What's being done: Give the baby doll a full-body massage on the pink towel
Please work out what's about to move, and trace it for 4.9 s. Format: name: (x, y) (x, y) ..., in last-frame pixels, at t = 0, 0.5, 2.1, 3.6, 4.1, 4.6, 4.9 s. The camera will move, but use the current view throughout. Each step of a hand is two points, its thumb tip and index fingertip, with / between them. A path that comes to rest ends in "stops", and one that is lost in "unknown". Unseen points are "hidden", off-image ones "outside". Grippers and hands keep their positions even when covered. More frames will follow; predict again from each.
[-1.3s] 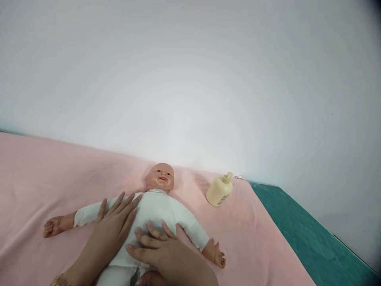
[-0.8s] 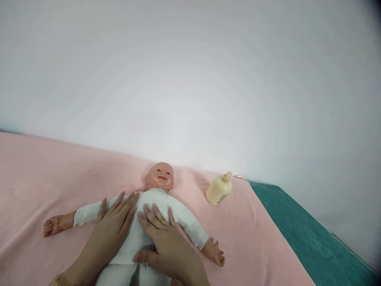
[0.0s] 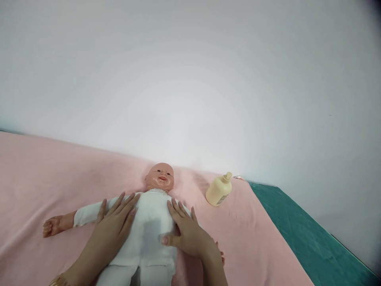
baby doll in white outfit: (148, 226) (147, 227) (146, 236) (148, 236) (146, 235) (147, 234) (146, 238)
left hand: (131, 211)/(139, 197) (131, 210)/(138, 196) (70, 195)/(66, 189) (132, 238)/(139, 224) (68, 200)/(64, 197) (68, 203)/(64, 197) (85, 200)/(82, 184)
right hand: (158, 239)/(169, 202) (155, 255)/(168, 202) (215, 234)/(214, 222) (165, 251)/(152, 221) (223, 236)/(213, 215) (222, 238)/(212, 219) (212, 219)/(210, 201)

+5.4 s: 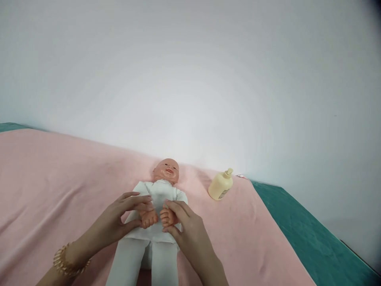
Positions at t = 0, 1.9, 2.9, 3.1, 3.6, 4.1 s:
baby doll in white outfit: (156, 219) (152, 223) (150, 232) (147, 230) (154, 219) (154, 219)
left hand: (143, 216)/(151, 202) (112, 180)/(103, 166) (150, 221)/(159, 211) (132, 206)/(132, 185) (94, 198)/(78, 197) (99, 193)/(86, 187)
right hand: (170, 225)/(160, 203) (211, 214)/(213, 191) (163, 224)/(158, 203) (180, 218)/(178, 195) (213, 229)/(212, 215) (213, 230)/(209, 213)

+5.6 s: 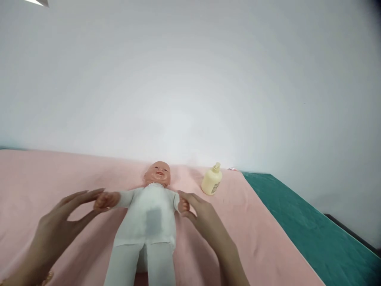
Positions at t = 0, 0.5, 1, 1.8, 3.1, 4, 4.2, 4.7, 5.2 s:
right hand: (187, 211)/(175, 193) (217, 218)/(205, 203) (213, 212)/(206, 196) (153, 229)/(151, 205) (217, 215)/(205, 201) (162, 223)/(152, 207) (160, 225)/(149, 210) (206, 207)/(197, 194) (219, 222)/(208, 209)

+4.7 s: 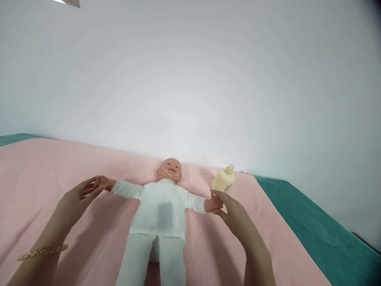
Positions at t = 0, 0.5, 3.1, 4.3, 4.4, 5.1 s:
baby doll in white outfit: (161, 217) (160, 217) (161, 218) (163, 207) (163, 207) (161, 218)
left hand: (104, 184)/(101, 180) (101, 195)/(102, 194) (107, 185)/(101, 178) (156, 165)/(153, 173) (157, 168)/(152, 176) (143, 168)/(137, 163)
right hand: (218, 209)/(209, 194) (230, 225)/(218, 211) (226, 218)/(222, 212) unknown

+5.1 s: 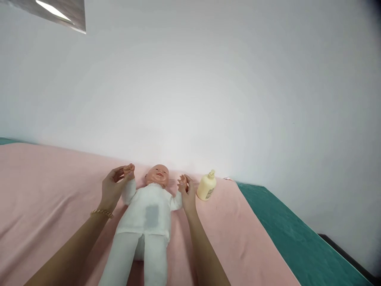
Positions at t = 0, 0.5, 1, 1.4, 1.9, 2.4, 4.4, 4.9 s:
left hand: (132, 172)/(127, 167) (105, 223)/(100, 214) unknown
right hand: (180, 179)/(182, 174) (177, 239)/(182, 213) (172, 248)/(178, 225) (189, 207)/(191, 199) (186, 173)/(180, 175) (175, 175)/(170, 181) (189, 219)/(189, 211) (189, 177)/(182, 177)

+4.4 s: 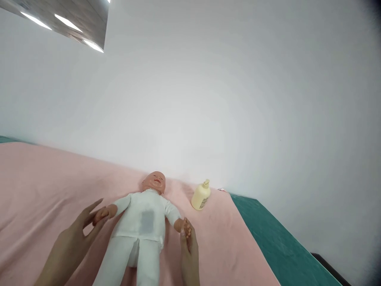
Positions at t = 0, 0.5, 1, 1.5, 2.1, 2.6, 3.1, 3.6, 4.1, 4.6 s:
left hand: (104, 215)/(100, 202) (128, 174)/(126, 175) unknown
right hand: (184, 226)/(183, 219) (185, 185)/(178, 185) (173, 182)/(166, 188) (178, 181)/(170, 185) (183, 208)/(189, 200) (163, 252)/(168, 232) (172, 232)/(176, 219) (181, 186)/(178, 184) (169, 179)/(169, 178) (172, 182)/(172, 182)

